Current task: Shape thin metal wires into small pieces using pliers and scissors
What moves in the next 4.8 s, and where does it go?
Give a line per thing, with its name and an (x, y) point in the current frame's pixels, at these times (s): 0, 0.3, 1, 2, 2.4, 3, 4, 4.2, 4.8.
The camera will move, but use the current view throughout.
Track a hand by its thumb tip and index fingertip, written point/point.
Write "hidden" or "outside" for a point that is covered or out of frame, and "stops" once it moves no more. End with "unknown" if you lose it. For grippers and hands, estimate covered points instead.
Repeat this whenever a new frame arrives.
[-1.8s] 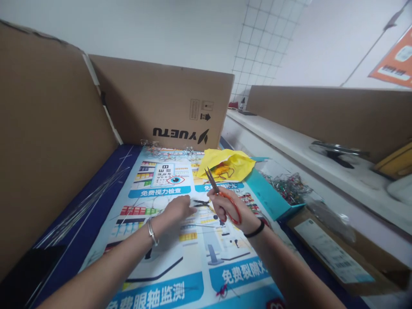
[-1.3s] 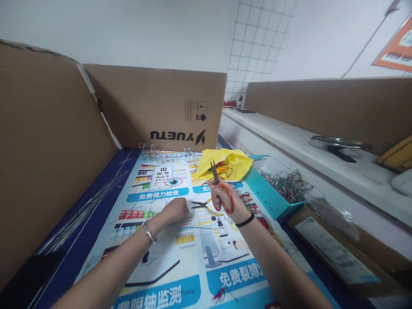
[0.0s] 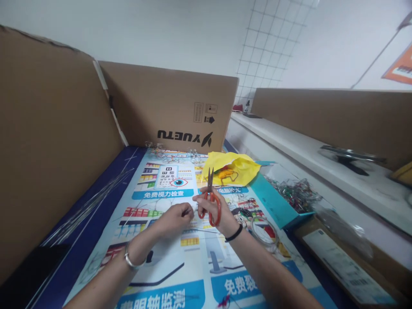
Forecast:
red-handled scissors: (211, 199) (198, 200) (191, 210) (186, 213) (185, 214) (198, 205) (203, 231) (203, 233) (207, 234)
bunch of thin metal wire pieces: (195, 211) (186, 213) (176, 220) (177, 223) (177, 223) (180, 214) (182, 225) (184, 226) (177, 214)
left hand: (190, 216)/(191, 219) (192, 212)/(198, 213) (179, 214)/(183, 225) (184, 227)/(189, 230) (180, 230)/(186, 229) (178, 222)/(181, 229) (180, 231)/(187, 236) (181, 231)/(185, 235) (176, 222)/(181, 223)
right hand: (200, 200)/(203, 192) (186, 203)/(188, 192) (177, 214)/(181, 202) (176, 223)/(173, 207) (179, 221)/(175, 210) (188, 208)/(187, 198) (192, 231)/(194, 238) (192, 233)/(195, 237) (197, 237)/(197, 231)

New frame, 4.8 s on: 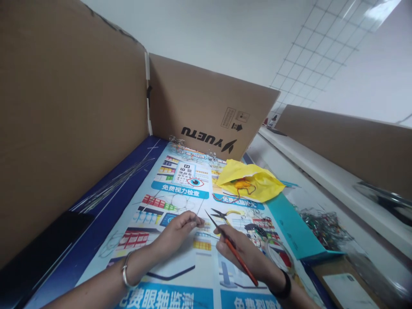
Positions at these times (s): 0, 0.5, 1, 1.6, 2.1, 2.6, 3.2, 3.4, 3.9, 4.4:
red-handled scissors: (229, 244) (228, 246) (228, 246) (225, 247) (225, 242) (219, 235) (219, 237) (220, 237) (226, 200) (228, 201)
bunch of thin metal wire pieces: (198, 215) (198, 216) (201, 226) (202, 230) (201, 232) (201, 227) (200, 225) (199, 225) (185, 203) (178, 199)
left hand: (197, 222)/(201, 225) (197, 224)/(203, 230) (201, 229)/(202, 241) (201, 235)/(203, 246) (203, 234)/(200, 248) (196, 236)/(204, 238) (197, 234)/(203, 233) (199, 232)/(201, 236) (183, 199)/(185, 200) (179, 195)/(181, 196)
right hand: (218, 244)/(216, 238) (216, 246)/(215, 240) (217, 244)/(213, 240) (213, 244)/(212, 248) (210, 240)/(217, 251) (209, 241)/(213, 241) (209, 242)/(211, 242) (210, 242)/(218, 247) (229, 203)/(226, 197) (198, 198)/(190, 199)

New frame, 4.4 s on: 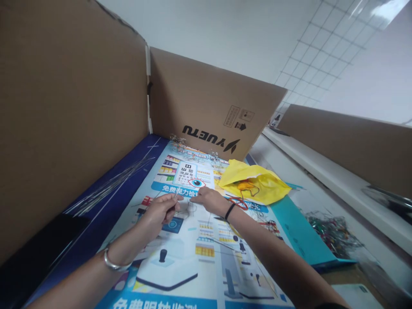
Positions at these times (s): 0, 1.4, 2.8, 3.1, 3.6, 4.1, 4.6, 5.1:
bunch of thin metal wire pieces: (180, 202) (181, 204) (192, 220) stops
left hand: (181, 198)/(182, 199) (183, 204)/(184, 210) (195, 219)/(199, 217) (197, 224)/(200, 217) (199, 226)/(201, 220) (197, 225)/(200, 220) stops
right hand: (201, 200)/(192, 201) (214, 217)/(211, 214) (197, 234)/(195, 236) (195, 232)/(194, 233) (196, 234)/(195, 236) stops

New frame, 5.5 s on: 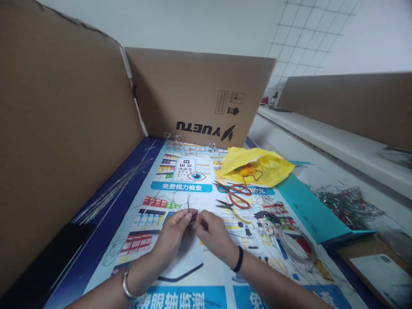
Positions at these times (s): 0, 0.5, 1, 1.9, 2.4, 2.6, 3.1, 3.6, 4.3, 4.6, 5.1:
left hand: (195, 214)/(199, 211) (193, 212)/(196, 211) (194, 213)/(197, 212) (193, 213)/(198, 213) (192, 212)/(197, 212) (192, 213)/(197, 212) (193, 214)/(197, 213) (195, 214)/(198, 213) (195, 216)/(199, 215) (196, 214)/(200, 213) (197, 218)/(203, 219)
right hand: (201, 224)/(199, 227) (239, 226)/(239, 231) (237, 235)/(233, 229) (228, 228)/(224, 228) (216, 229)/(215, 231) (215, 230)/(214, 233) (214, 231)/(212, 233) (252, 245)/(255, 253) (252, 259)/(252, 264) (226, 229)/(225, 235) (196, 212)/(194, 213)

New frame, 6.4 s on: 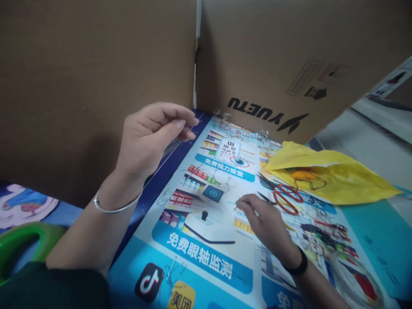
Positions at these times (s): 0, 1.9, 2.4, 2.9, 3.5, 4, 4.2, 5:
bunch of thin metal wire pieces: hidden hidden hidden hidden (234, 196) (225, 206) (226, 208) (228, 204)
left hand: (186, 120)/(194, 115) (180, 190)/(179, 197) (191, 172)/(189, 171) (190, 172)/(189, 172) (229, 208)/(225, 210) (219, 207)/(224, 210) (226, 208)/(227, 211) (225, 205)/(224, 210)
right hand: (241, 203)/(237, 204) (229, 212)/(226, 214) (231, 212)/(225, 214) (232, 212)/(225, 214) (232, 203)/(231, 206) (225, 211)/(224, 215) (226, 213)/(224, 216) (235, 209)/(229, 212)

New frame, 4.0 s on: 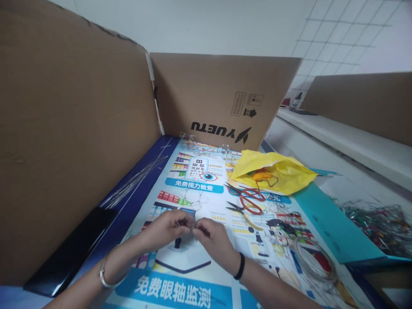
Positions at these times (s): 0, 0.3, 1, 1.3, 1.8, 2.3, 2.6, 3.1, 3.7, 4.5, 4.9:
red-handled scissors: (247, 197) (247, 197) (247, 197) (247, 197) (247, 197) (242, 194) (240, 188) (324, 238) outside (350, 267) (329, 260)
bunch of thin metal wire pieces: (194, 227) (195, 227) (196, 224) (195, 227) (194, 228) (195, 226) (198, 229) (268, 221) (333, 242) (368, 216) (286, 206)
left hand: (186, 229)/(192, 230) (193, 228)/(195, 231) (192, 225)/(192, 231) (193, 231)/(188, 241) (196, 234)/(192, 242) (197, 229)/(197, 236) (203, 231)/(203, 233) (279, 236)/(272, 233) (349, 269)/(336, 262) (358, 233)/(361, 231) (283, 216)/(280, 218)
right hand: (196, 231)/(195, 236) (197, 233)/(196, 237) (203, 227)/(198, 231) (197, 229)/(195, 228) (198, 228)/(196, 232) (253, 203)/(244, 192) (243, 195)/(239, 185) (315, 239)/(303, 237) outside/(376, 273) unknown

